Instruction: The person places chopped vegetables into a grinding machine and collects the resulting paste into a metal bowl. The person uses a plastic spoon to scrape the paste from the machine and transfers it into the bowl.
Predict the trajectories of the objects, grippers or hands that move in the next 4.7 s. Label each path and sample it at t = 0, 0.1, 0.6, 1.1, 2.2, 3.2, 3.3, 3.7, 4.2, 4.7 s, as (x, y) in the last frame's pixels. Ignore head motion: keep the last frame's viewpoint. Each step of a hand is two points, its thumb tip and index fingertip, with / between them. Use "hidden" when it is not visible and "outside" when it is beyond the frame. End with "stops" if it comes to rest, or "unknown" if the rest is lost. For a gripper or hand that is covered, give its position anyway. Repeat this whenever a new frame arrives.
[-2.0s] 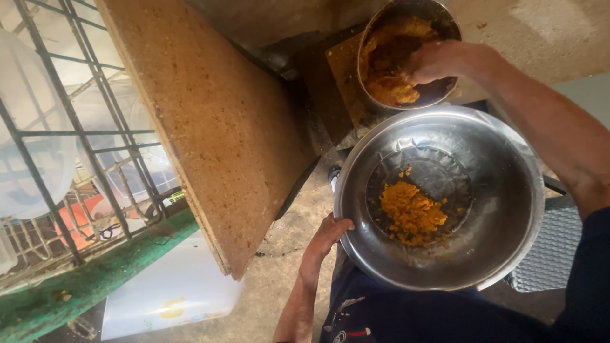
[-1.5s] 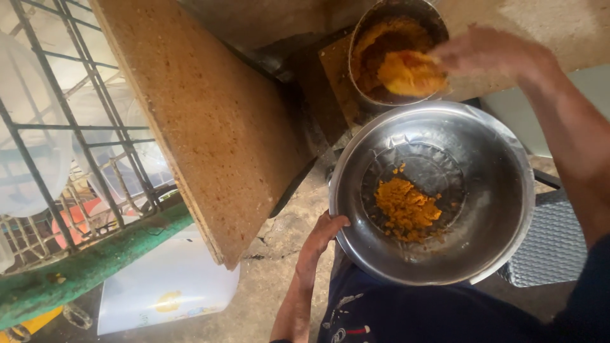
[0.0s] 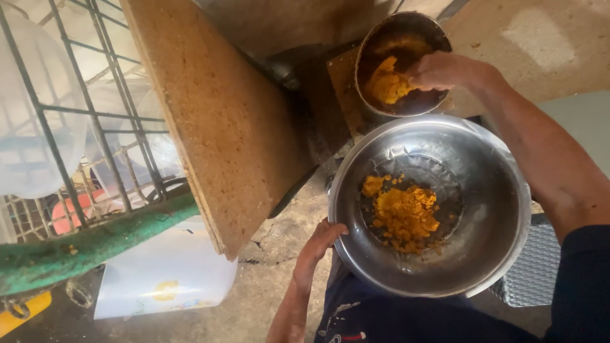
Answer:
yellow plastic spoon: (402, 81) (407, 73) (410, 174) (412, 79) (405, 90) (434, 119) (418, 172) (394, 44) (394, 95) (430, 101)
right hand: (413, 85)/(428, 87) (418, 77)/(422, 77) (440, 169)/(412, 157) (423, 88)/(416, 84) (416, 90)/(415, 86) (454, 128)/(455, 127) (451, 163)/(435, 155) (422, 55)/(413, 48) (409, 98)/(418, 104) (444, 108)/(441, 103)

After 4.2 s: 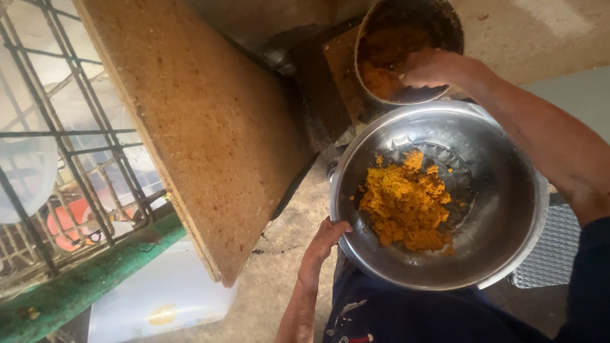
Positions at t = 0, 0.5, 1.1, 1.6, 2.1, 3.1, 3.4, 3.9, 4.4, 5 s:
yellow plastic spoon: (396, 76) (434, 81) (411, 25) (405, 76) (419, 56) (402, 34) (426, 69) (414, 73) (427, 57) (428, 160)
right hand: (412, 79)/(421, 84) (450, 89)/(446, 83) (430, 52)/(424, 27) (414, 91)/(407, 80) (430, 59)/(427, 50) (411, 47)/(403, 34) (433, 81)/(427, 72) (419, 89)/(416, 85) (443, 58)/(438, 48) (466, 169)/(439, 148)

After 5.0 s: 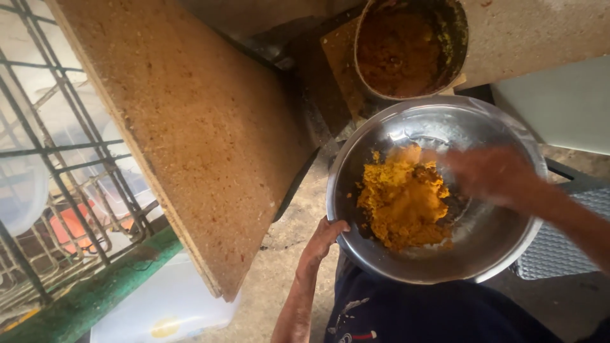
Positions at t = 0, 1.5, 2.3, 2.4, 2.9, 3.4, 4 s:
yellow plastic spoon: (425, 156) (421, 156) (452, 30) (451, 33) (407, 77) (422, 55) (437, 90)
right hand: (464, 165)/(437, 144) (464, 152)/(434, 138) (425, 69)/(422, 58) (424, 75)/(422, 63) (409, 88)/(413, 81) (431, 55)/(426, 45) (478, 133)/(456, 101)

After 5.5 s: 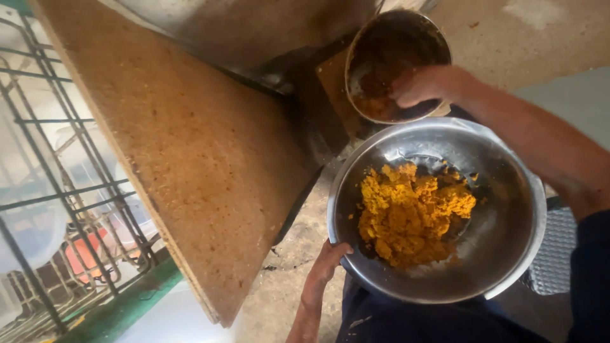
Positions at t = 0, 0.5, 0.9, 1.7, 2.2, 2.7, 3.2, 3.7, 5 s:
large steel bowl: (437, 210) (434, 206) (433, 204) (434, 210) (438, 211) (446, 212) (447, 212) (450, 211) (443, 209)
yellow plastic spoon: (389, 95) (415, 75) (422, 149) (407, 91) (414, 75) (391, 82) (392, 48) (384, 62) (424, 76)
left hand: (347, 246)/(347, 239) (348, 246)/(343, 241) (346, 243)/(344, 242) (349, 247)/(347, 244) (352, 249)/(354, 249) (357, 250)/(360, 249) (356, 251)/(359, 250) (356, 249)/(358, 246) (355, 251)/(360, 243)
right hand: (404, 100)/(394, 93) (431, 77)/(429, 77) (443, 157)/(414, 143) (434, 83)/(423, 77) (431, 81)/(415, 70) (399, 75)/(387, 55) (419, 62)/(404, 47) (404, 66)/(390, 65) (440, 89)/(437, 87)

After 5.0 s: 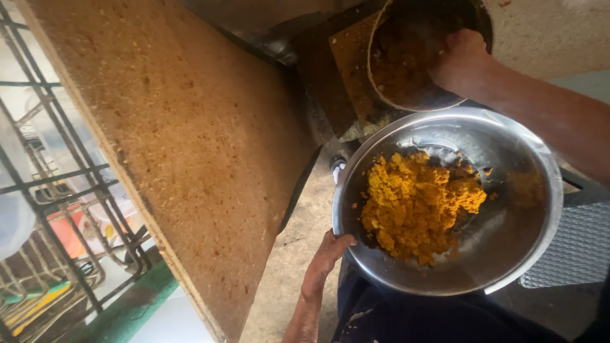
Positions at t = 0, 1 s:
yellow plastic spoon: (438, 55) (425, 75)

